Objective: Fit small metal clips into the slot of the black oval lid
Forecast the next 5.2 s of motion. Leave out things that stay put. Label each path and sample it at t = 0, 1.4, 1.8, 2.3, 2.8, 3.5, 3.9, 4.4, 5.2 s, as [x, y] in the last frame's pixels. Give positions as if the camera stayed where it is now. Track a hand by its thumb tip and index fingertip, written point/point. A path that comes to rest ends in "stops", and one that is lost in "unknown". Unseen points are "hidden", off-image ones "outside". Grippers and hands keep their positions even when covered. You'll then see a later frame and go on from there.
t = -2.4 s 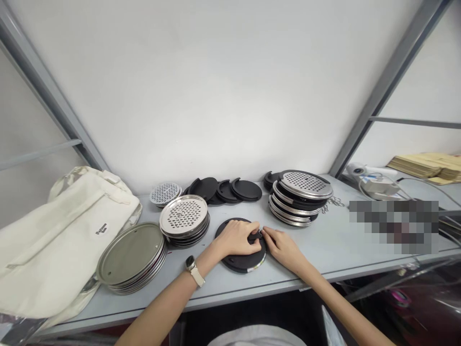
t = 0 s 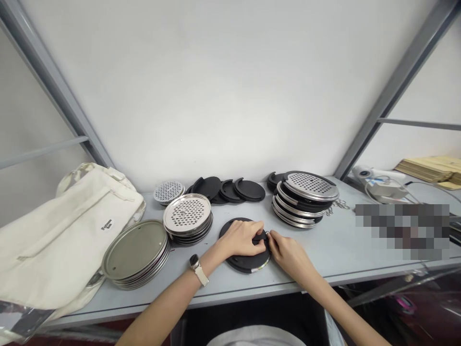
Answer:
right hand: [269, 238]/[269, 244] [268, 231]/[272, 242] [277, 225]/[274, 230] [268, 230]/[270, 241] [268, 232]/[266, 241] [268, 231]/[265, 240] [268, 232]/[265, 240] [269, 234]/[268, 240] [270, 234]/[269, 240]

